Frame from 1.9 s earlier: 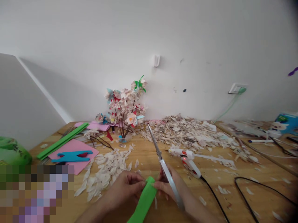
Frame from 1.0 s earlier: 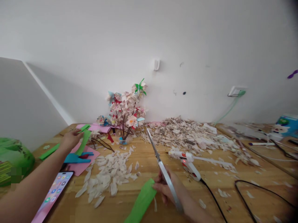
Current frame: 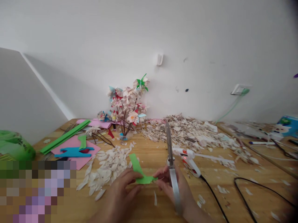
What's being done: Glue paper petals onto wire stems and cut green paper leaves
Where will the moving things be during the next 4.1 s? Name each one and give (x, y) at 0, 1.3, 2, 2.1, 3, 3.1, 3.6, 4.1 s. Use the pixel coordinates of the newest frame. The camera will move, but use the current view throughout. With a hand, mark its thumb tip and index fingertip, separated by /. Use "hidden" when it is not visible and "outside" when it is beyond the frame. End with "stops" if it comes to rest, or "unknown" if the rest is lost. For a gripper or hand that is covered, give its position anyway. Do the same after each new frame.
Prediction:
silver scissors: (171, 166) (164, 165) (163, 165) (164, 165) (164, 163) (162, 164) stops
green paper strip: (140, 174) (146, 185) (146, 185) (147, 184) (144, 182) (144, 183) (145, 186) (147, 187)
left hand: (140, 184)/(143, 180) (151, 196)/(142, 175) (149, 192)/(147, 180) (147, 188)/(144, 176) (147, 187)/(140, 176) (148, 188)/(141, 177) (148, 191)/(137, 176) (147, 191)/(133, 180)
right hand: (155, 180)/(162, 173) (152, 178)/(160, 173) (150, 176)/(160, 172) (151, 176)/(160, 171) (150, 177)/(160, 172) (149, 178)/(160, 172) (148, 182)/(158, 174) (149, 179)/(157, 173)

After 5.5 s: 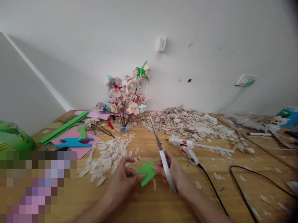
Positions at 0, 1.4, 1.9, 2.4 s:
silver scissors: (162, 153) (159, 159) (160, 154) (158, 157)
green paper strip: (147, 172) (146, 186) (143, 183) (143, 191)
left hand: (146, 174)/(134, 164) (143, 189)/(148, 174) (147, 177)/(145, 184) (146, 173)/(144, 183)
right hand: (151, 166)/(160, 159) (151, 174)/(154, 169) (149, 170)/(156, 166) (148, 175)/(156, 167)

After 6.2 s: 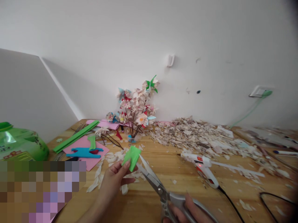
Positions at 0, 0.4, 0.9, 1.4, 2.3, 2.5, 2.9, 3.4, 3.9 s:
silver scissors: hidden hidden hidden (166, 183) (181, 168) (178, 169) (178, 171) (190, 166) (182, 169)
green paper strip: (132, 157) (138, 163) (141, 168) (138, 163) (160, 192) (160, 197) (162, 196) (164, 183) (161, 184)
small green paper piece: hidden hidden hidden hidden (154, 180) (155, 180) (159, 186) (149, 176) hidden
left hand: (131, 162)/(132, 164) (137, 167)/(138, 172) (139, 170)/(141, 175) (137, 166)/(137, 173) (151, 180)/(148, 189) (150, 178)/(149, 185) (161, 189)/(156, 191) (144, 171)/(142, 169) (121, 146)/(122, 139)

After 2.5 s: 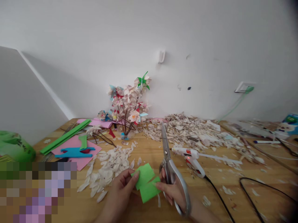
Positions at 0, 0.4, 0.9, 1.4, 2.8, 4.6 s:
silver scissors: (168, 163) (167, 165) (178, 160) (171, 162) (168, 169) hidden
green paper strip: (150, 190) (152, 190) (154, 177) (152, 178) (153, 194) (148, 178)
small green paper piece: (144, 175) (147, 180) (138, 172) hidden (104, 145) (104, 145)
left hand: (141, 173)/(140, 180) (151, 183)/(146, 185) (135, 167)/(133, 166) (113, 144)/(114, 137) (155, 190)/(160, 193) (148, 179)/(153, 178)
right hand: (154, 181)/(163, 177) (152, 182)/(161, 179) (159, 171)/(168, 173) (156, 174)/(165, 174) (153, 188)/(162, 181) unknown

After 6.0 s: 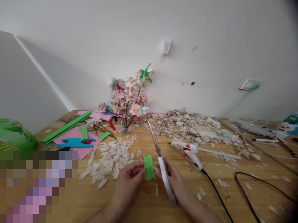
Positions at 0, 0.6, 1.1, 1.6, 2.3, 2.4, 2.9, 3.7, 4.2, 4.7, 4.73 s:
silver scissors: (160, 159) (164, 158) (172, 155) (168, 159) (165, 162) (167, 159) (166, 158) (163, 157) stops
green paper strip: (149, 167) (150, 171) (152, 175) (153, 180) (152, 176) stops
left hand: (148, 168)/(150, 164) (153, 177)/(153, 169) (152, 174)/(150, 166) (148, 172)/(146, 172) (151, 176)/(148, 172) (150, 178)/(149, 170) (145, 183)/(151, 169) (148, 177)/(147, 171) (152, 170)/(144, 166) (151, 169)/(142, 165) (151, 169)/(141, 165)
right hand: (152, 170)/(157, 168) (150, 173)/(161, 167) (157, 172)/(164, 167) (157, 174)/(163, 169) (152, 173)/(161, 169) (153, 171)/(162, 168) (155, 171)/(162, 167) (152, 174)/(161, 166) (152, 173)/(161, 164) stops

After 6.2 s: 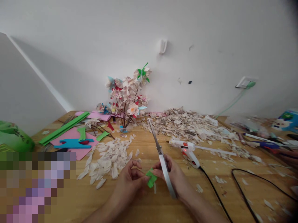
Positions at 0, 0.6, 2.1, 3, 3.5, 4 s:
silver scissors: (162, 157) (162, 158) (163, 156) (159, 162) (155, 169) (153, 170)
green paper strip: (151, 178) (152, 183) (145, 168) (128, 159) (127, 161) (127, 162)
left hand: (152, 177)/(141, 169) (153, 181)/(146, 171) (146, 169)/(145, 174) (128, 158)/(130, 158) stops
right hand: (151, 172)/(158, 164) (150, 173)/(160, 165) (155, 163)/(161, 162) (164, 177)/(163, 158) (159, 187)/(159, 171) (156, 188)/(160, 177)

